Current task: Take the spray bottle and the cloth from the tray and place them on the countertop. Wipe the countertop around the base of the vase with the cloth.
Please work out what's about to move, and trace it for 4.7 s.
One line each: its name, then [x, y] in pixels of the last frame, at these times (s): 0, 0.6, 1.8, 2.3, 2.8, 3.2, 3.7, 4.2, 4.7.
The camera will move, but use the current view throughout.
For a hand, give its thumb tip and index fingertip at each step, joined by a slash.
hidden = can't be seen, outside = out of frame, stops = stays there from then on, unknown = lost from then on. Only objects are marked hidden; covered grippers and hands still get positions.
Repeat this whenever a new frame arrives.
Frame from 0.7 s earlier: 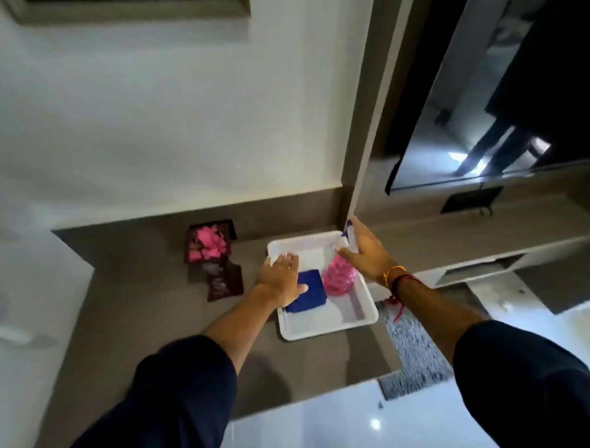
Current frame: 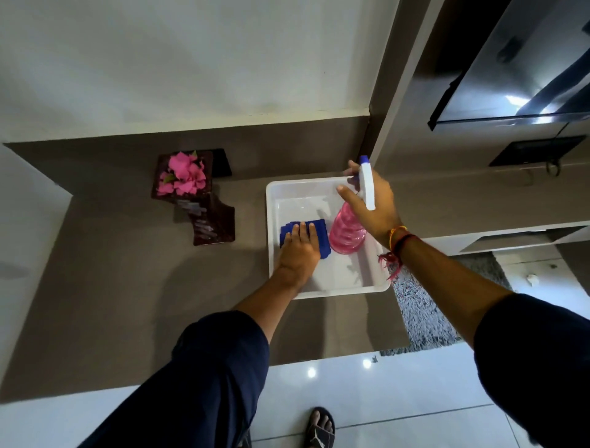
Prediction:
pink spray bottle: [349, 224] [262, 263] [330, 219] [343, 224] [339, 229] stops
blue cloth: [306, 236] [218, 231] [230, 226] [232, 227] [196, 238] [162, 255] [169, 211] [204, 221] [179, 225]
left hand: [307, 251]/[305, 228] [200, 270]/[204, 247] [197, 279]/[208, 243] [205, 271]/[212, 246] [184, 270]/[182, 238] [165, 255]/[157, 241] [205, 218]/[175, 215] [233, 247]/[209, 226] [197, 235]/[178, 226]
right hand: [342, 188]/[352, 169] [234, 200]/[235, 198] [319, 171]/[329, 162] [332, 213]/[363, 154] [203, 187]/[219, 143] [195, 191]/[201, 145] [205, 193]/[202, 145] stops

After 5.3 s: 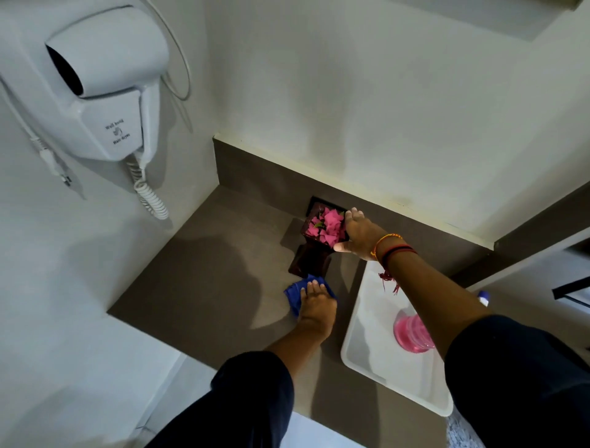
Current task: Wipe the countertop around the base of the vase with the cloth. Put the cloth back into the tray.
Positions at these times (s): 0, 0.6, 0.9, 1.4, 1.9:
blue cloth: [304, 293] [282, 277] [298, 292] [316, 292] [389, 319]
left hand: [320, 300]/[316, 278] [303, 285]/[289, 264] [314, 305]/[313, 279] [301, 298]/[316, 276] [378, 339]/[396, 314]
right hand: [334, 246]/[351, 210] [329, 241]/[346, 203] [334, 246]/[350, 210] [331, 244]/[363, 225] [403, 322]/[392, 324]

